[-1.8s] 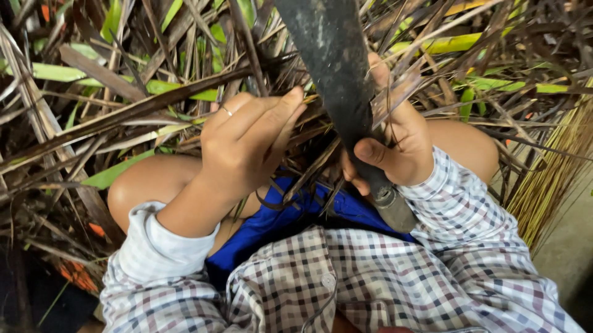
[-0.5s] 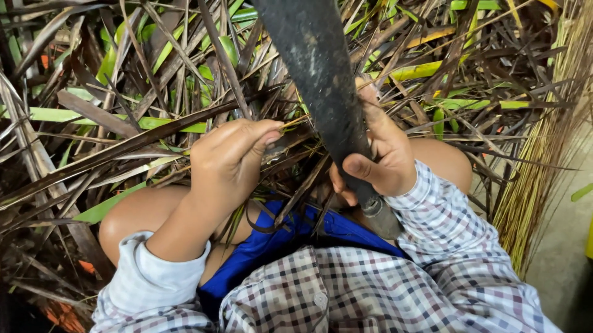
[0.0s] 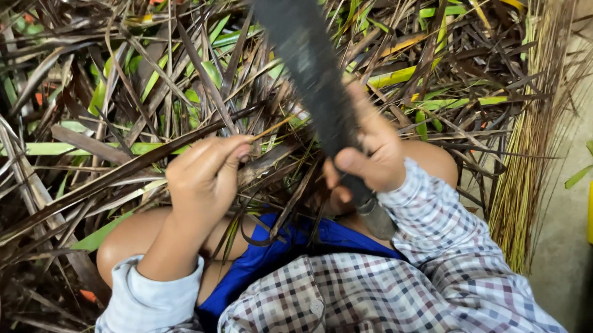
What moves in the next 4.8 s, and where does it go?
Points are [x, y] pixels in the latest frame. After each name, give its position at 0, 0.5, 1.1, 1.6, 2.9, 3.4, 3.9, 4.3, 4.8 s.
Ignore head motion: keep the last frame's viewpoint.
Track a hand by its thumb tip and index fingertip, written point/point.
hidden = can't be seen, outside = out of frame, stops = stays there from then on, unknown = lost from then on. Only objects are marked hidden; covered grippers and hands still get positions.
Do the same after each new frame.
machete: [324, 102] [326, 103] [331, 104] [353, 102] [411, 89] [411, 84] [434, 79] [444, 73] [448, 74]
brown palm leaflet with thin midrib: [287, 120] [288, 117] [289, 116] [299, 110] [305, 93] [298, 97] [288, 89] [274, 89] [253, 81]
left hand: [246, 147]/[251, 141] [252, 143]/[249, 136] [241, 145]/[238, 139] [238, 148]/[234, 143] [197, 141]/[190, 140] [176, 132]/[170, 134] [132, 126]/[133, 132] [111, 118]/[116, 127] [62, 110]/[71, 113]
right hand: [338, 158]/[347, 83] [339, 156]/[355, 81] [342, 149]/[361, 74] [354, 140]/[379, 66] [408, 117]/[447, 46] [408, 112]/[449, 43] [433, 94]/[476, 34] [439, 96]/[478, 42] [447, 95]/[485, 42]

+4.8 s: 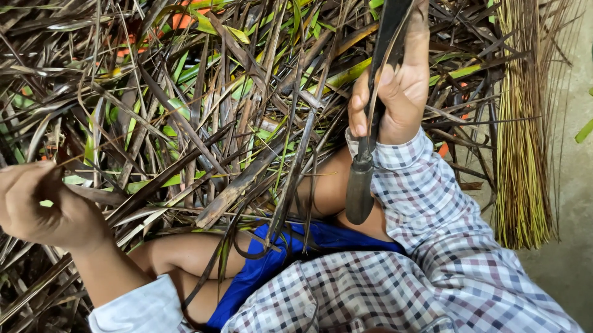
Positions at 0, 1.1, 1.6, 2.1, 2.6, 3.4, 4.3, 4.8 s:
machete: [385, 56] [381, 48] [345, 53] [307, 76] [258, 101] [229, 126] [225, 131] [330, 68]
brown palm leaflet with thin midrib: [195, 104] hidden [178, 103] [230, 92] [294, 77] [281, 100] [259, 100] [237, 87]
left hand: [40, 164]/[46, 165] [6, 157]/[8, 150] [20, 144]/[38, 134] [158, 133]/[139, 102] [160, 150]/[182, 132] [248, 131]/[249, 139] [222, 143]/[231, 139] [186, 143]/[190, 139]
right hand: [384, 77]/[418, 15] [378, 41]/outside [338, 47]/[366, 1] [296, 84]/[311, 25] [266, 133]/[262, 63] [259, 162]/[234, 107] [255, 157]/[234, 107] [320, 73]/[320, 21]

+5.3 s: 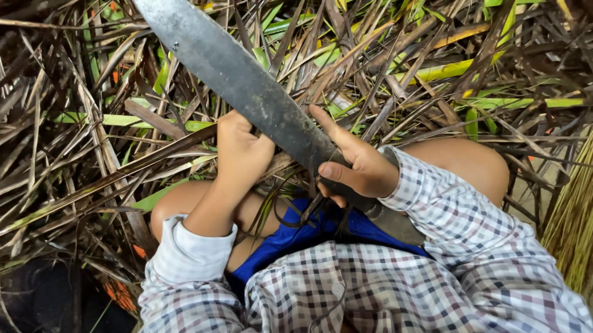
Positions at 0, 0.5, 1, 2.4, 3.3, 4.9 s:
machete: [283, 120] [286, 120] [392, 75] [299, 107] [336, 68] [327, 18]
brown palm leaflet with thin midrib: [343, 60] [342, 64] [338, 75] [329, 73] [291, 55] hidden
left hand: [275, 117]/[272, 133] [285, 127]/[276, 152] [278, 116]/[287, 119] [288, 108]/[298, 110] [246, 89]/[255, 89] [247, 83]/[238, 86]
right hand: [321, 167]/[312, 107] [322, 167]/[309, 110] [392, 95]/[409, 28] [315, 141]/[310, 86] [329, 69]/[357, 15] [570, 157]/[569, 148]

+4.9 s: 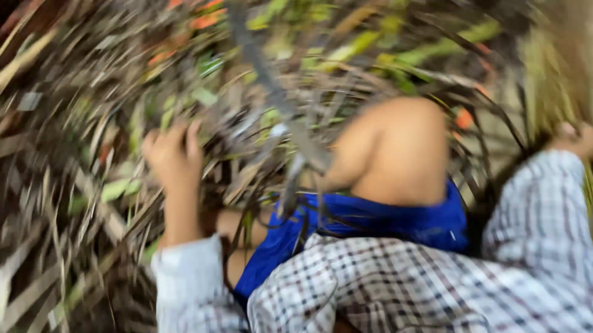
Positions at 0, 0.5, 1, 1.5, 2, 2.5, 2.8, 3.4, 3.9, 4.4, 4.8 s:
machete: [271, 88] [271, 88] [271, 88] [271, 88] [255, 74] [259, 74] [252, 75] [249, 82] [241, 62] [245, 73] [250, 70]
green and brown palm leaflet: hidden hidden hidden hidden hidden hidden hidden [168, 103] [138, 145] [156, 135] [147, 126]
left hand: [196, 123]/[191, 127] [272, 187]/[254, 171] [233, 185]/[230, 168] [228, 218]/[218, 210] [264, 227]/[258, 212] [117, 15]/[110, 3] [123, 12]/[114, 10] [146, 201]/[142, 200] [126, 181]/[118, 173] [165, 79]/[182, 76] [164, 87]/[169, 89]
right hand: [565, 95]/[562, 86] outside outside [495, 71]/[492, 45] [257, 121]/[243, 105] [252, 77]/[270, 39] [248, 83]/[264, 46] [241, 90]/[244, 73] [233, 70]/[238, 60] [231, 70]/[234, 67] [235, 63]/[246, 57]

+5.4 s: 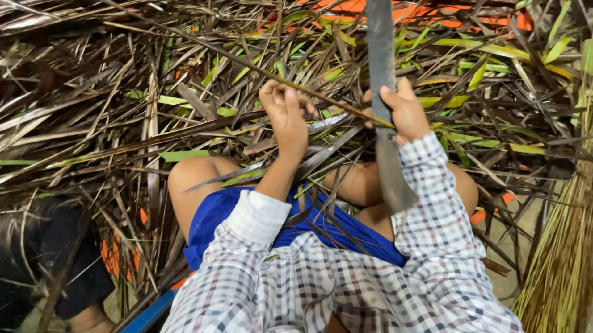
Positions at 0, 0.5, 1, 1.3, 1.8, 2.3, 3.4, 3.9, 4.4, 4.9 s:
machete: [384, 88] [386, 89] [334, 90] [356, 90] [329, 132] [307, 130] [291, 130] [298, 126] [315, 128] [332, 108]
green and brown palm leaflet: [246, 63] [242, 68] [371, 35] [419, 49] [384, 68] [358, 74] [361, 81] [369, 78] [349, 95] [354, 97]
left hand: [285, 90]/[283, 85] [275, 108]/[284, 100] [320, 120]/[328, 107] [323, 131]/[326, 113] [316, 126]/[324, 117] [314, 128]/[316, 131] [303, 125]/[303, 138] [307, 124]/[302, 139] [309, 133]/[302, 140] [294, 149]/[301, 139]
right hand: [384, 86]/[388, 87] [382, 89]/[386, 83] [331, 124]/[338, 90] [352, 112]/[356, 78] [340, 133]/[344, 98] [327, 151]/[324, 110] [333, 164]/[321, 123] [326, 153]/[320, 112] [341, 142]/[329, 104] [363, 130]/[358, 85]

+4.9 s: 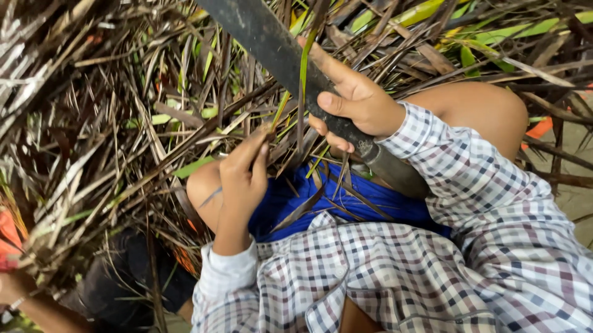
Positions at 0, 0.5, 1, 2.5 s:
machete: [296, 74] [342, 45] [368, 29] [393, 11]
green and brown palm leaflet: [304, 60] [311, 69] [301, 82] [279, 106]
left hand: [263, 147]/[268, 132] [250, 185]/[254, 173] [225, 198]/[228, 189] [169, 236]/[172, 229]
right hand: [322, 105]/[300, 45] [359, 75]/[346, 4] [378, 54]/outside [390, 8]/outside

